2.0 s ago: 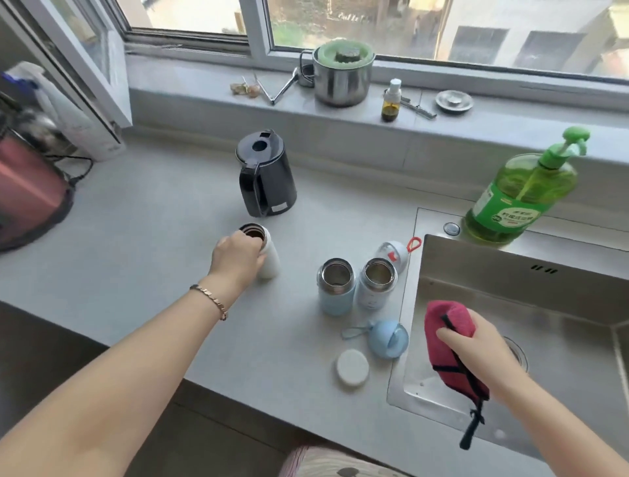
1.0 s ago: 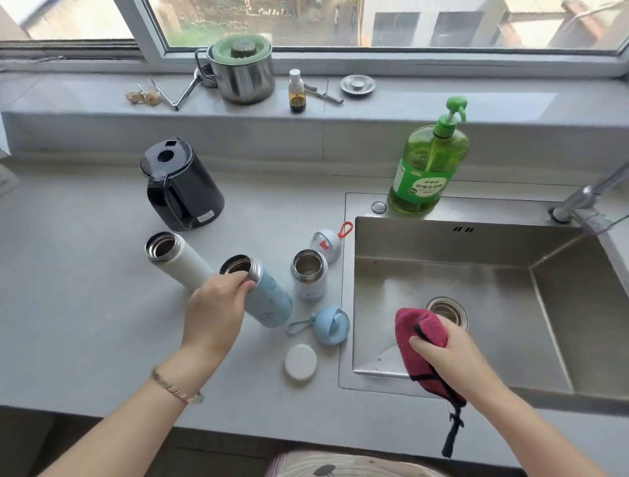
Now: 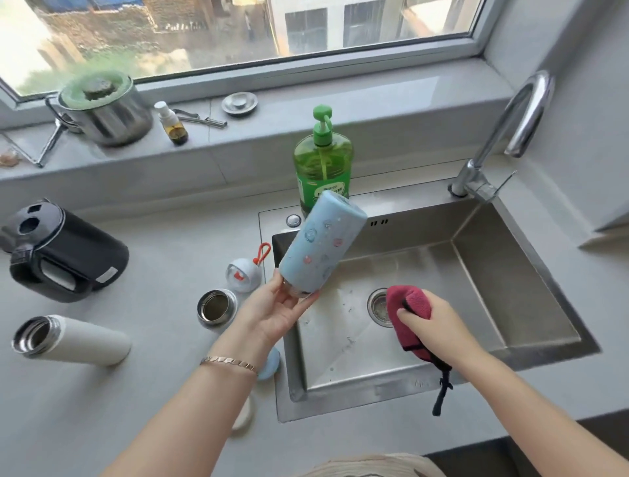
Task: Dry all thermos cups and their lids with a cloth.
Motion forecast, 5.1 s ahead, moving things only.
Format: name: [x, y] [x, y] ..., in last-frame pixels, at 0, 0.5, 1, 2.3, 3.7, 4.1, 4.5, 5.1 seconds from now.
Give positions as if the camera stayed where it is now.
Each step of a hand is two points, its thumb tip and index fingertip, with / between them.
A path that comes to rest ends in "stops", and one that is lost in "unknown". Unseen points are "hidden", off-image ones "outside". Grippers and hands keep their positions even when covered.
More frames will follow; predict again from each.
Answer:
pink cloth with black trim: [410, 319] [329, 305] [350, 317] [333, 337] [340, 329] [359, 301] [348, 308] [325, 330]
light blue patterned thermos: [321, 245] [330, 312] [336, 324] [333, 338] [336, 334] [319, 316] [323, 322] [317, 335]
left hand: [284, 268]/[300, 269] [300, 300]/[311, 307] [296, 311]/[306, 316] [312, 322]/[320, 343] [290, 323]/[304, 325] [272, 316]/[283, 316] [278, 308]/[292, 318] [286, 328]/[301, 333]
right hand: [400, 311]/[394, 304] [299, 358]/[302, 290] [321, 359]/[331, 291] [331, 375]/[309, 294] [313, 345]/[298, 302] [349, 327]/[342, 268] [341, 336]/[321, 280] [316, 371]/[295, 293]

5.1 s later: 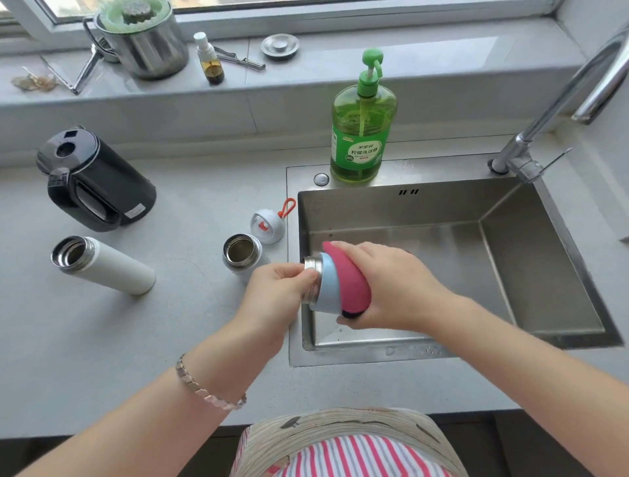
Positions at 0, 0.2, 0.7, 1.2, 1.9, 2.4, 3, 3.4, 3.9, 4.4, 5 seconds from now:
pink cloth with black trim: [352, 280] [364, 281] [384, 253] [392, 244] [348, 278] [299, 290] [334, 286] [378, 288] [413, 282] [414, 283] [451, 253]
light blue patterned thermos: [344, 283] [358, 284] [342, 273] [341, 282] [166, 307] [106, 310] [108, 305] stops
short white patterned thermos: [245, 257] [245, 257] [245, 257] [245, 257] [245, 257] [245, 257] [245, 257] [236, 256] [332, 196] [325, 184] [348, 258]
left hand: [315, 271]/[331, 276] [312, 275]/[327, 274] [300, 280]/[315, 276] [300, 285]/[318, 283] [125, 307]/[142, 302] [77, 319]/[91, 319] [221, 284]/[227, 263] [238, 275]/[229, 251] [301, 207]/[317, 215] [307, 202]/[332, 207] [329, 246]/[325, 254]
right hand: [339, 318]/[326, 241] [322, 304]/[323, 250] [337, 275]/[378, 216] [386, 234]/[380, 221] [337, 270]/[323, 253] [293, 282]/[275, 278] [326, 279]/[310, 273] [368, 281]/[356, 272] [405, 273]/[395, 272] [406, 274]/[398, 278] [456, 242]/[443, 226]

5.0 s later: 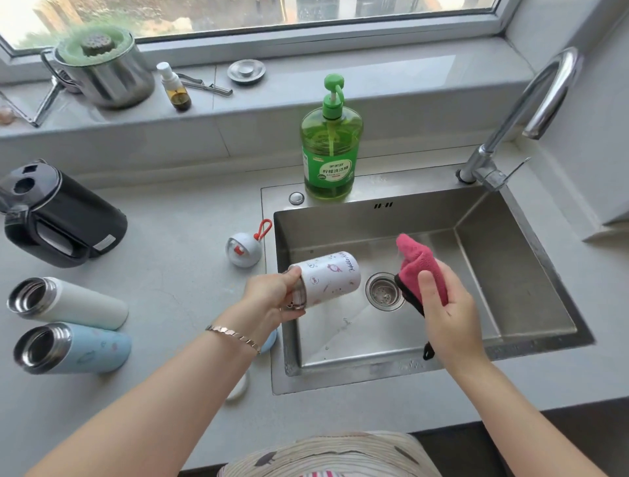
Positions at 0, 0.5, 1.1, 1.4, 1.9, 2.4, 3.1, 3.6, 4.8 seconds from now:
pink cloth with black trim: [419, 273] [338, 297] [346, 300] [354, 291] [341, 314] [352, 295] [355, 306] [342, 303] [354, 283]
short white patterned thermos: [324, 279] [327, 301] [327, 305] [332, 288] [339, 318] [347, 313] [348, 325] [338, 311] [310, 300]
left hand: [303, 269]/[300, 277] [305, 286]/[311, 295] [291, 282]/[302, 293] [314, 256]/[323, 274] [315, 307]/[324, 323] [334, 315]/[323, 324] [325, 320]/[315, 336] [302, 302]/[316, 310] [283, 300]/[299, 306]
right hand: [423, 263]/[409, 247] [323, 311]/[324, 264] [329, 329]/[325, 278] [348, 322]/[335, 252] [340, 335]/[327, 278] [344, 343]/[318, 271] [346, 357]/[318, 298] [299, 364]/[304, 290] [343, 282]/[335, 277]

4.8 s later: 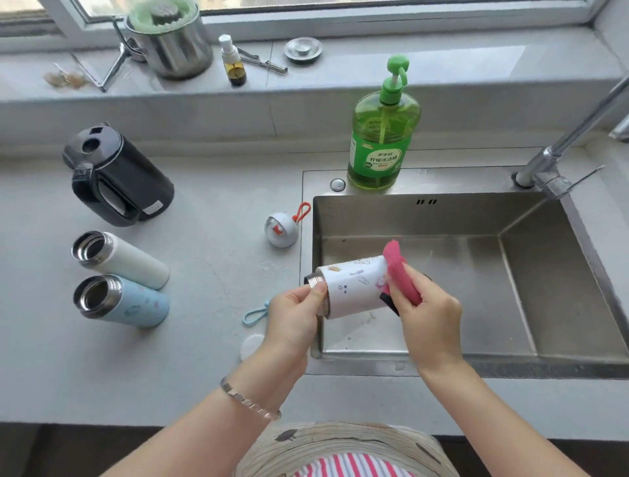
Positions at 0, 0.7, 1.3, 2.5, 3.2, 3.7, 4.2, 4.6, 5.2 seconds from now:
pink cloth with black trim: [399, 275] [345, 276] [377, 260] [400, 248] [405, 275] [415, 280] [408, 287] [417, 277] [417, 277]
short white patterned thermos: [351, 286] [180, 238] stops
white domed lid with red loop: [281, 230] [281, 230] [284, 225] [376, 253] [389, 279] [396, 284] [395, 295] [395, 291] [393, 290]
left hand: [324, 283]/[340, 291] [174, 233]/[171, 241] [295, 238]/[270, 212] [398, 296]/[377, 225] [407, 309]/[392, 230] [408, 339]/[381, 255] [407, 306]/[394, 271] [391, 316]/[391, 264] [413, 320]/[402, 253]
right hand: [387, 273]/[379, 267] [336, 268]/[330, 270] [370, 255]/[362, 250] [368, 253]/[380, 218] [388, 261]/[379, 235] [398, 268]/[393, 247] [385, 272]/[381, 268] [402, 245]/[392, 249] [382, 278]/[399, 246]

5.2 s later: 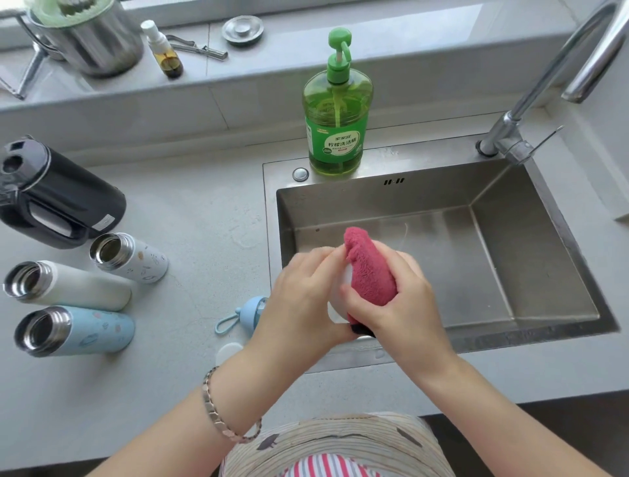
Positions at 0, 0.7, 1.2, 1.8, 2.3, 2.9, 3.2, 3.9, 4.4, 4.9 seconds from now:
pink cloth with black trim: [370, 275] [363, 265] [322, 295] [300, 303] [351, 309] [356, 264] [328, 292] [334, 281] [348, 300] [338, 283]
white domed lid with red loop: [346, 292] [332, 296] [107, 380] [135, 367] [131, 373] stops
blue domed lid with loop: [255, 316] [255, 316] [255, 316] [255, 316] [262, 317] [314, 276] [302, 276] [311, 284] [315, 275] [315, 277]
left hand: [373, 319]/[357, 248] [345, 319]/[337, 256] [129, 395]/[69, 377] [160, 364]/[98, 374] [261, 326]/[264, 287] [337, 292]/[318, 255] [316, 276]/[316, 263] [339, 302]/[316, 239] [307, 261]/[306, 233] [342, 321]/[321, 241]
right hand: [334, 281]/[348, 244] [350, 248]/[328, 253] [307, 275]/[301, 293] [285, 287]/[288, 305] [344, 287]/[334, 303] [345, 260]/[331, 240] [324, 291]/[312, 243] [308, 275]/[317, 229] [317, 313]/[327, 244] [305, 282]/[324, 216]

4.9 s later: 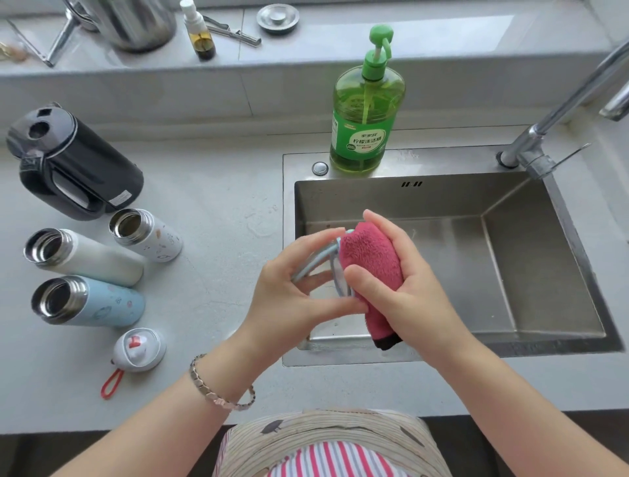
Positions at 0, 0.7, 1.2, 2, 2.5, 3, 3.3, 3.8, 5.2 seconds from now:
pink cloth with black trim: [374, 275] [378, 293] [390, 325] [348, 303] [330, 304] [341, 306] [371, 314] [416, 302] [371, 295]
blue domed lid with loop: [350, 268] [351, 279] [339, 316] [289, 289] [174, 307] stops
flat round white lid: [237, 346] [237, 346] [237, 346] [237, 346] [237, 346] [237, 346] [253, 331] [347, 277] [333, 271]
left hand: [372, 313]/[357, 233] [358, 250]/[365, 234] [347, 373]/[361, 276] [309, 324]/[292, 259] [186, 315]/[166, 292] [256, 361]/[237, 309] [264, 341]/[247, 312] [357, 296]/[346, 255] [345, 277]/[348, 265]
right hand: [341, 271]/[363, 208] [345, 315]/[363, 249] [357, 354]/[369, 290] [333, 276]/[322, 281] [323, 281]/[313, 295] [334, 280]/[326, 299] [366, 288]/[352, 300] [418, 271]/[395, 276] [342, 312]/[338, 244]

